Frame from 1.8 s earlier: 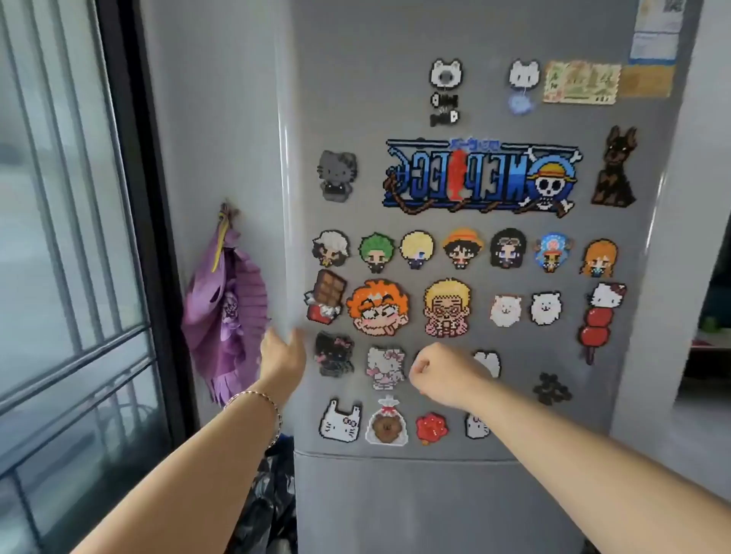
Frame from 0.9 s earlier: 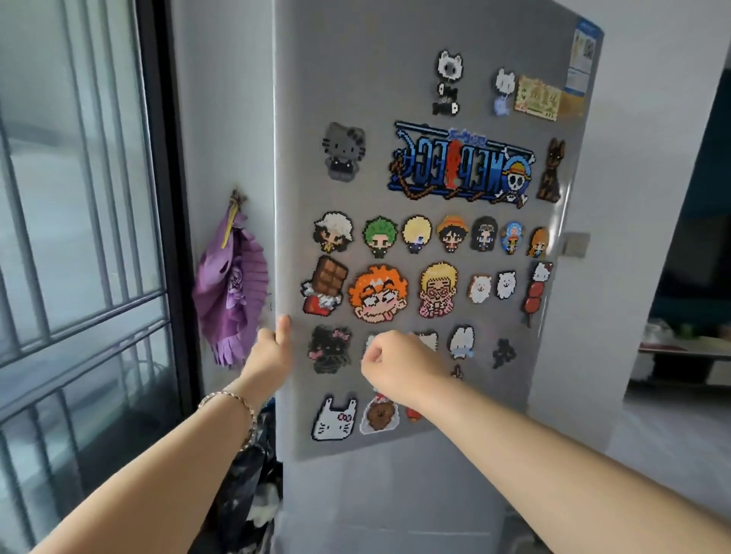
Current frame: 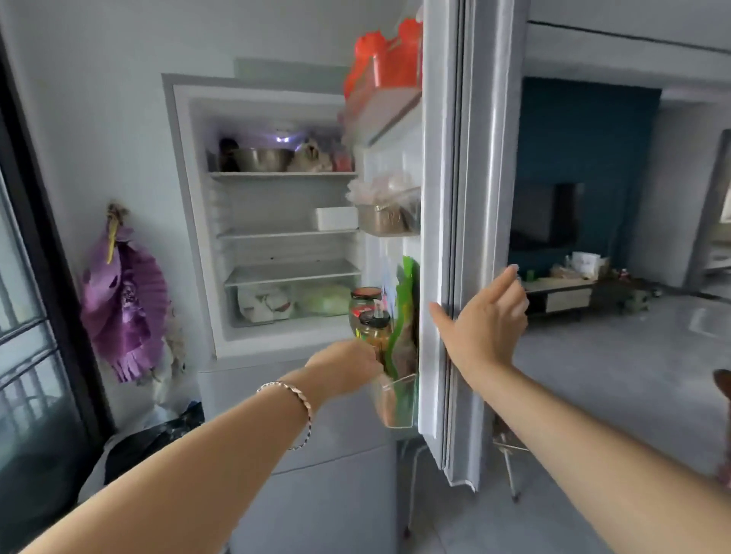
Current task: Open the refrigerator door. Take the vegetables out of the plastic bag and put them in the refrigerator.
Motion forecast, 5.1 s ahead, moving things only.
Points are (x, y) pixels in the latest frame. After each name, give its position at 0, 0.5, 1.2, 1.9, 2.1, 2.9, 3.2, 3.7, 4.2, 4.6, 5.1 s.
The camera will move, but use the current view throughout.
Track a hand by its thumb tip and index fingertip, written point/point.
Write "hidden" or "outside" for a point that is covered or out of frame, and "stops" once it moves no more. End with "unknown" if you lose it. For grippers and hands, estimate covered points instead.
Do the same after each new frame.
gray refrigerator door with magnets: (417, 228) (497, 215) (562, 215) hidden hidden hidden hidden hidden hidden hidden hidden
left hand: (374, 362)/(368, 374) (438, 334)/(434, 345) (424, 355)/(425, 365) unknown
right hand: (434, 298)/(518, 264) (565, 279)/(633, 250) (492, 321)/(482, 319) unknown

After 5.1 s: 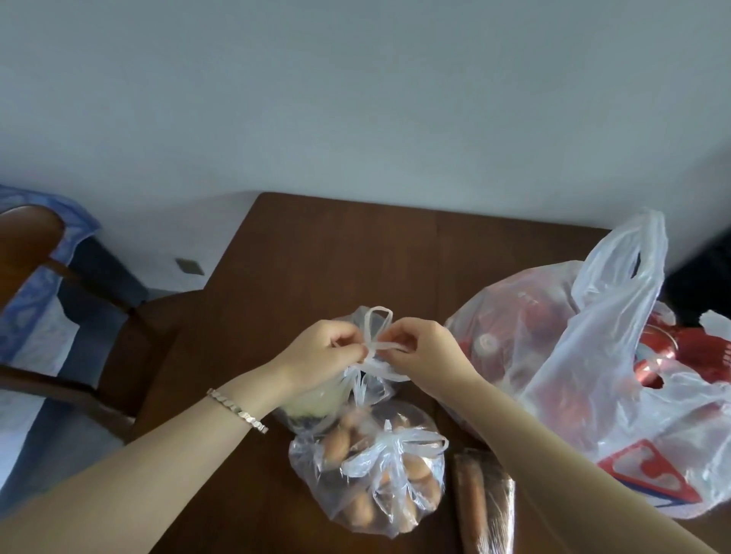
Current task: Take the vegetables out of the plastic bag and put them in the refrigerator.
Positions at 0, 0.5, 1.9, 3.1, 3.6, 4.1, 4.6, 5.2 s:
clear plastic vegetable bag: (340, 377) (333, 374) (363, 350) (346, 329) (350, 318) (350, 318) (350, 318) (334, 327)
whole round dark eggplant: hidden hidden (357, 353) (357, 353) (363, 350) (362, 313) (431, 281) (408, 292)
plastic-wrapped eggplant half: (314, 400) (314, 400) (314, 400) (323, 384) (324, 379) (327, 381) (330, 378) (336, 375)
left hand: (367, 347)/(359, 362) (333, 337)/(322, 362) (326, 377)/(306, 396) (319, 403)/(328, 337) (337, 357)/(335, 341) (332, 372)/(323, 367) (324, 376)/(341, 340) (326, 372)/(355, 329)
right hand: (374, 346)/(374, 339) (392, 353)/(403, 369) (479, 258)/(486, 273) (386, 370)/(373, 357) (386, 390)/(350, 341) (377, 402)/(362, 322) (454, 280)/(452, 284) (430, 293)/(428, 296)

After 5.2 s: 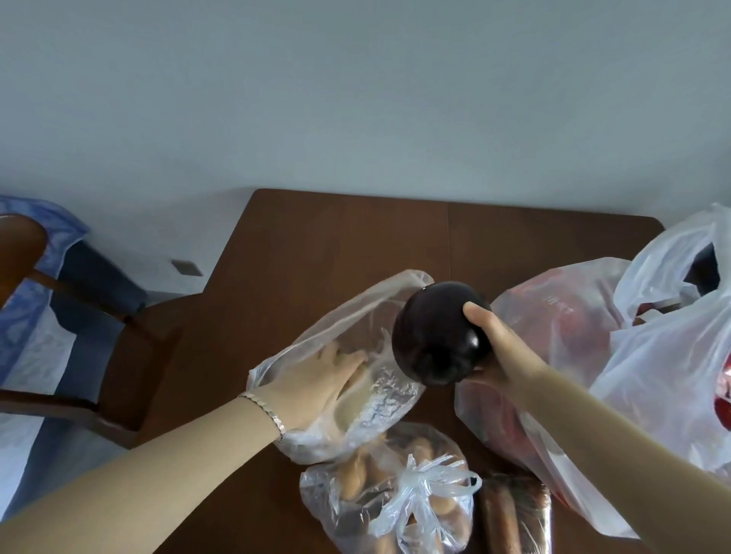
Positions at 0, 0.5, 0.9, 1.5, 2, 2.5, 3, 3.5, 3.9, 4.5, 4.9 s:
clear plastic vegetable bag: (348, 371) (357, 356) (405, 382) (414, 359) (414, 359) hidden hidden hidden hidden hidden hidden
whole round dark eggplant: (442, 334) (469, 349) (585, 338) (490, 321) outside hidden hidden hidden hidden hidden hidden
plastic-wrapped eggplant half: (348, 397) (345, 300) (323, 292) (347, 232) (615, 234) hidden hidden hidden hidden hidden hidden
left hand: (337, 396)/(367, 347) (359, 299)/(358, 258) (329, 304)/(363, 241) (379, 279)/(350, 173) (678, 306)/(594, 142) unknown
right hand: (454, 308)/(449, 308) (453, 325)/(471, 306) (550, 326)/(569, 261) (463, 291)/(509, 267) outside unknown

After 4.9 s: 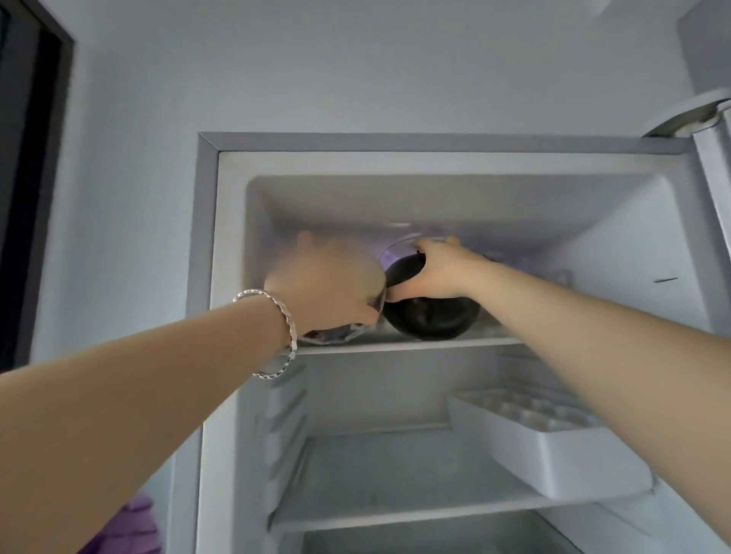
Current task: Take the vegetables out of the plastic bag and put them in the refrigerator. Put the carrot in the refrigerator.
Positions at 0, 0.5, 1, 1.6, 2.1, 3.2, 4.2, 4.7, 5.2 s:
whole round dark eggplant: (431, 296) (435, 299) (432, 299) (414, 297) (425, 300) stops
plastic-wrapped eggplant half: (340, 303) (326, 314) (335, 315) (332, 309) (338, 307) hidden hidden hidden hidden
left hand: (377, 307)/(346, 250) (373, 302)/(344, 300) (372, 297)/(339, 290) (361, 306)/(355, 268) (345, 305)/(344, 271) unknown
right hand: (379, 300)/(402, 253) (388, 294)/(401, 246) (394, 302)/(418, 249) (372, 281)/(426, 258) (424, 242)/(433, 267) unknown

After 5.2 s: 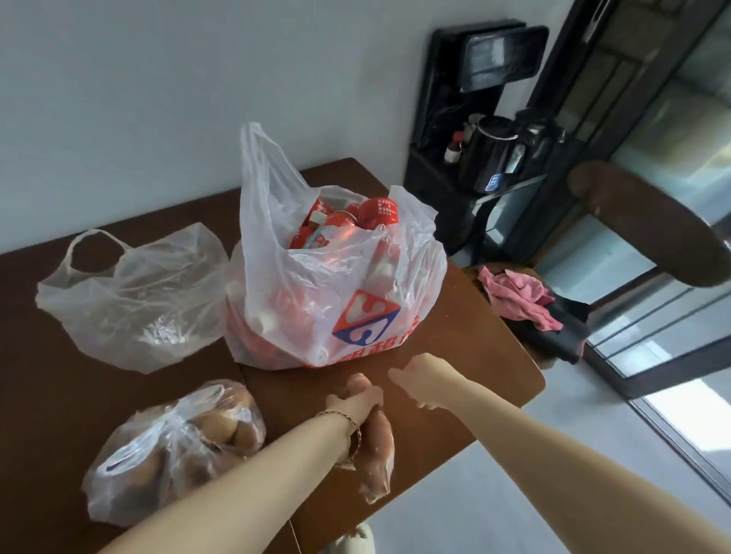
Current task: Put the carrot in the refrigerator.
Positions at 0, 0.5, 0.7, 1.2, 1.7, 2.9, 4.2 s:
plastic-wrapped carrots: (370, 436) outside outside hidden hidden hidden hidden
left hand: (383, 391)/(346, 399) outside outside unknown
right hand: (390, 364)/(398, 384) outside outside unknown

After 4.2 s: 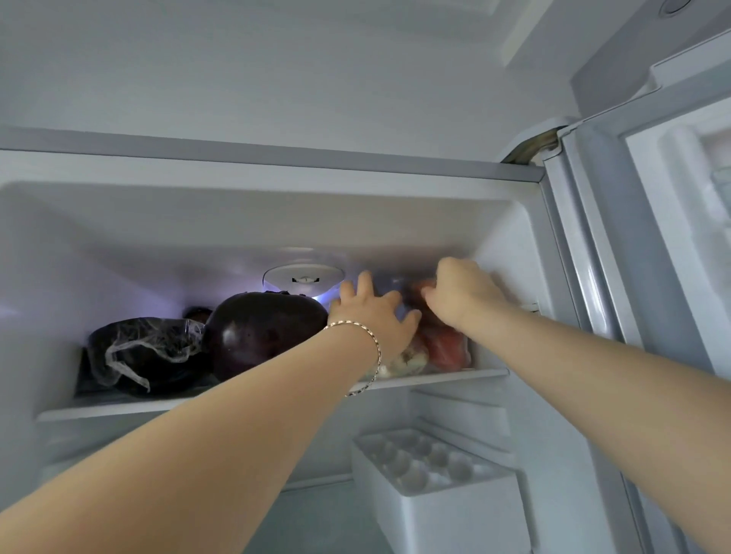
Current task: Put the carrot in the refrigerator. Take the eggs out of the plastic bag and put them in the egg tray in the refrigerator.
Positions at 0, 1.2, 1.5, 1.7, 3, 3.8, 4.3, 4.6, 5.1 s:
plastic-wrapped carrots: (420, 299) (462, 299) (480, 299) (480, 299) hidden hidden hidden hidden hidden
left hand: (415, 311)/(396, 301) (332, 386)/(324, 400) outside unknown
right hand: (431, 285)/(439, 283) (405, 335)/(395, 322) outside unknown

